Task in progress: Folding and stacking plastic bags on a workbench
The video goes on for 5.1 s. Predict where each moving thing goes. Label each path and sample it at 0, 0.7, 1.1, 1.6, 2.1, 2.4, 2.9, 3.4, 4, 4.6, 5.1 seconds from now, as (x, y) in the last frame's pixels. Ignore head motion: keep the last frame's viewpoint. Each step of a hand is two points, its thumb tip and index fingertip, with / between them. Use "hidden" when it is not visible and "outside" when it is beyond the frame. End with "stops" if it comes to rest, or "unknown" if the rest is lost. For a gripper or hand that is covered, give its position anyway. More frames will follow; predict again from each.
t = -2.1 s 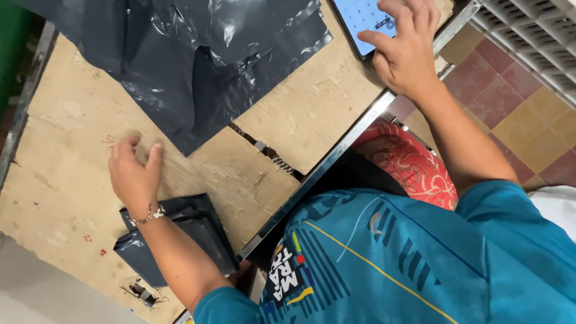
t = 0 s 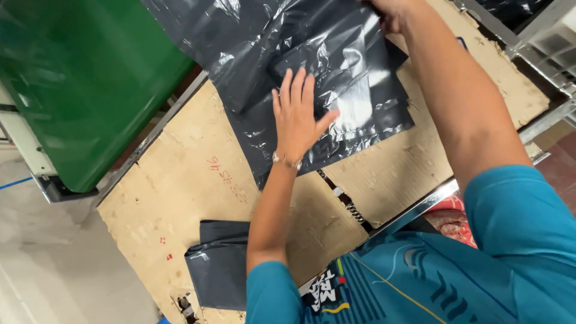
glossy dark grey plastic bag: (288, 59) (282, 61) (284, 72) (315, 124) (356, 197) (308, 116) (313, 116) (324, 122) (329, 156) (344, 164) (400, 157)
left hand: (339, 110)/(312, 77) (277, 119)/(255, 112) (260, 145)/(252, 156) (260, 231)/(256, 217) outside/(233, 275) (226, 150)/(217, 151) (307, 143)/(283, 118) (226, 123)/(266, 108) (270, 228)/(252, 209) (302, 255)/(296, 258) (355, 199)/(356, 209)

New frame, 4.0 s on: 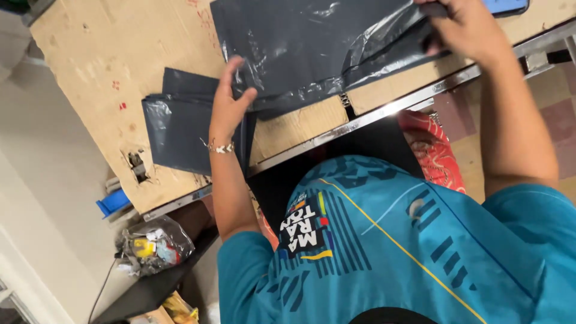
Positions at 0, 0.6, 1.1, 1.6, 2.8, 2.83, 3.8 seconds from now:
glossy dark grey plastic bag: (328, 45) (336, 64) (390, 58) (410, 38) (286, 133) (281, 137) (202, 112)
left hand: (252, 84)/(235, 58) (280, 121)/(274, 123) (358, 63)/(354, 77) (359, 7)/(354, 3) (167, 110)/(156, 104) (159, 116)/(144, 107) (191, 95)/(160, 87)
right hand: (439, 19)/(421, 4) (435, 64)/(427, 60) (378, 121)/(374, 116) (438, 83)/(431, 78) unknown

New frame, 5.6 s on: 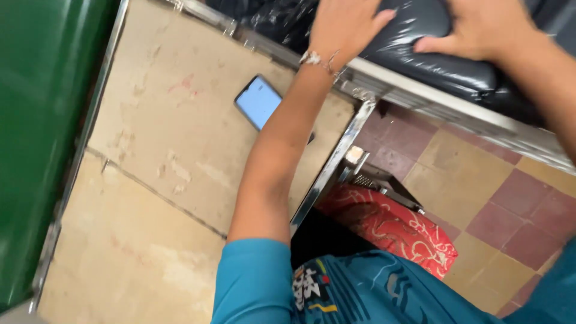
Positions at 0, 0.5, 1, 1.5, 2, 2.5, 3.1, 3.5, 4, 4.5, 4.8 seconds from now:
glossy dark grey plastic bag: hidden hidden (422, 41) (379, 68) hidden hidden hidden hidden hidden hidden hidden
glossy dark grey plastic bag: hidden hidden hidden hidden hidden outside (0, 268) outside outside outside outside
glossy dark grey plastic bag: hidden hidden hidden hidden hidden hidden (91, 143) (190, 218) stops

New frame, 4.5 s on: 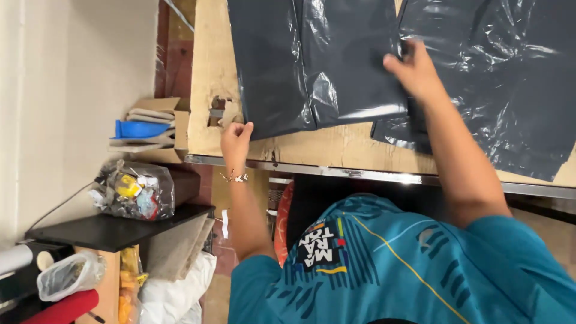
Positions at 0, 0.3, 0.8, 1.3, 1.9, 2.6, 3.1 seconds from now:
glossy dark grey plastic bag: (315, 59) (315, 80) (312, 95) (308, 60) (309, 57) (313, 110) (325, 110)
left hand: (250, 124)/(247, 133) (248, 138)/(243, 146) (250, 147)/(243, 146) (291, 92)/(272, 67) (287, 46)/(294, 43) (243, 81)/(230, 75) (284, 138)/(260, 107)
right hand: (384, 61)/(403, 45) (389, 104)/(405, 79) (389, 109)/(403, 85) (346, 77)/(350, 53) outside (358, 130)/(360, 105) unknown

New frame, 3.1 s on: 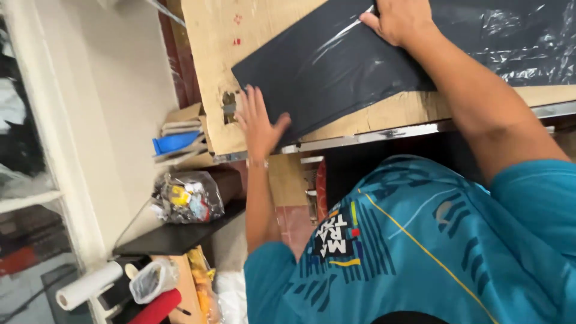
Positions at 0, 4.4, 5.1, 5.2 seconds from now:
glossy dark grey plastic bag: (324, 72) (284, 75) stops
glossy dark grey plastic bag: (508, 40) outside outside outside
left hand: (291, 114)/(259, 89) outside outside outside

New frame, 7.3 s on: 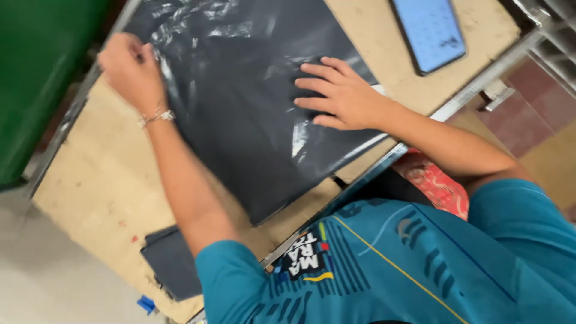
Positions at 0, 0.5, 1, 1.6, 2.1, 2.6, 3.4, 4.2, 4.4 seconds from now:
glossy dark grey plastic bag: (261, 95) (254, 89) (290, 108) (297, 154) (294, 157) (330, 152) (335, 149) (190, 250) (194, 242)
left hand: (149, 48)/(138, 52) (259, 69)/(235, 52) (170, 107)/(217, 75) (250, 217)/(236, 199) (272, 225)/(259, 226) (325, 194)/(317, 194) (291, 218)/(265, 231) (165, 256)/(141, 267) (169, 244)/(151, 252)

